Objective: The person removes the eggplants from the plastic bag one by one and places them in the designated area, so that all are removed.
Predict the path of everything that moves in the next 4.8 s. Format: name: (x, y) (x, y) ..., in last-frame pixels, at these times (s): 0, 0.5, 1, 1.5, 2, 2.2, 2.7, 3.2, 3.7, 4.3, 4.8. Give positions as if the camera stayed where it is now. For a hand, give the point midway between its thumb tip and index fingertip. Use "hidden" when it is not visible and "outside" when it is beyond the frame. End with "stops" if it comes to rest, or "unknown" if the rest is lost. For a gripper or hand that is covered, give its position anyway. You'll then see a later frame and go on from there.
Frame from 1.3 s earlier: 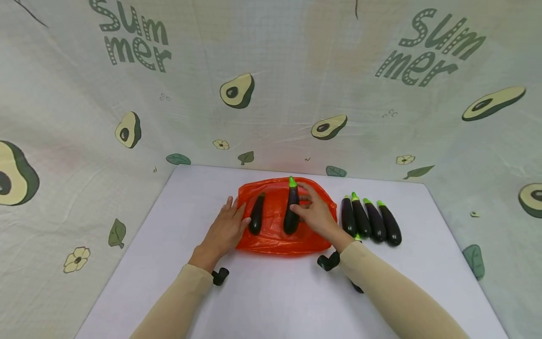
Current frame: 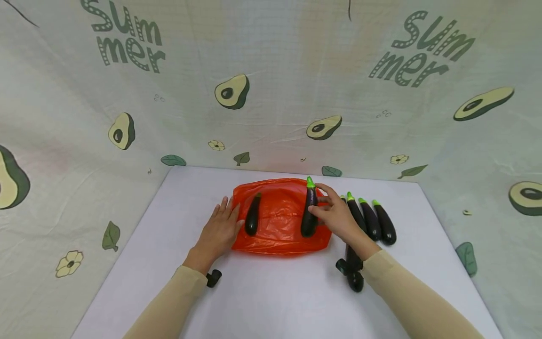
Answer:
dark purple eggplant with green stem: (309, 209) (326, 212) (341, 218) (358, 228) (373, 240) (376, 249) (381, 263) (379, 271) stops
right hand: (315, 196) (331, 198) (346, 204) (362, 213) (376, 225) (380, 233) (383, 246) (380, 253) stops

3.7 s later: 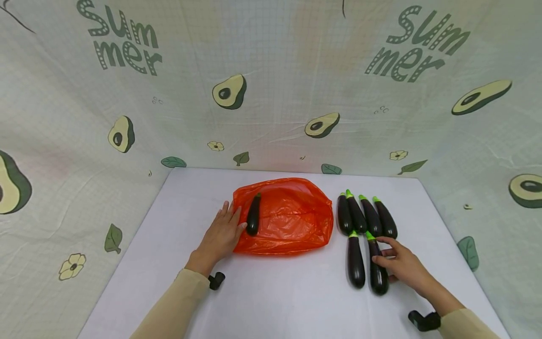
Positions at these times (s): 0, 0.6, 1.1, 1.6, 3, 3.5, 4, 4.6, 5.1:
dark purple eggplant with green stem: (378, 266) (376, 265) (375, 265) (365, 249) stops
right hand: (380, 251) (379, 251) (381, 249) (381, 240) (298, 199) (275, 197) (258, 197) (254, 202) (259, 204)

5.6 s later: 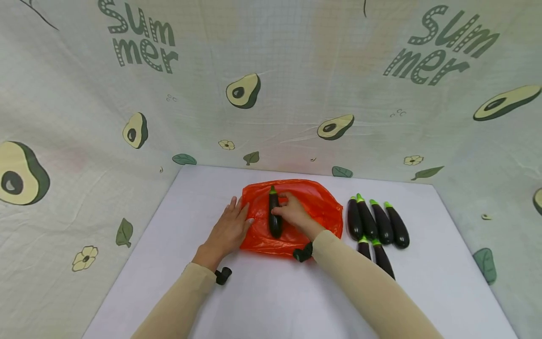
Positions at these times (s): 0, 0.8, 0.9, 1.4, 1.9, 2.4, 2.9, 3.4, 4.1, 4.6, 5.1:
dark purple eggplant with green stem: (274, 213) (285, 213) (287, 213) (296, 213) (304, 212) (311, 212) (319, 215) (335, 217) (364, 225) (390, 234) (406, 250)
right hand: (275, 204) (288, 200) (289, 200) (300, 200) (307, 199) (316, 200) (325, 202) (340, 204) (368, 211) (394, 221) (412, 236)

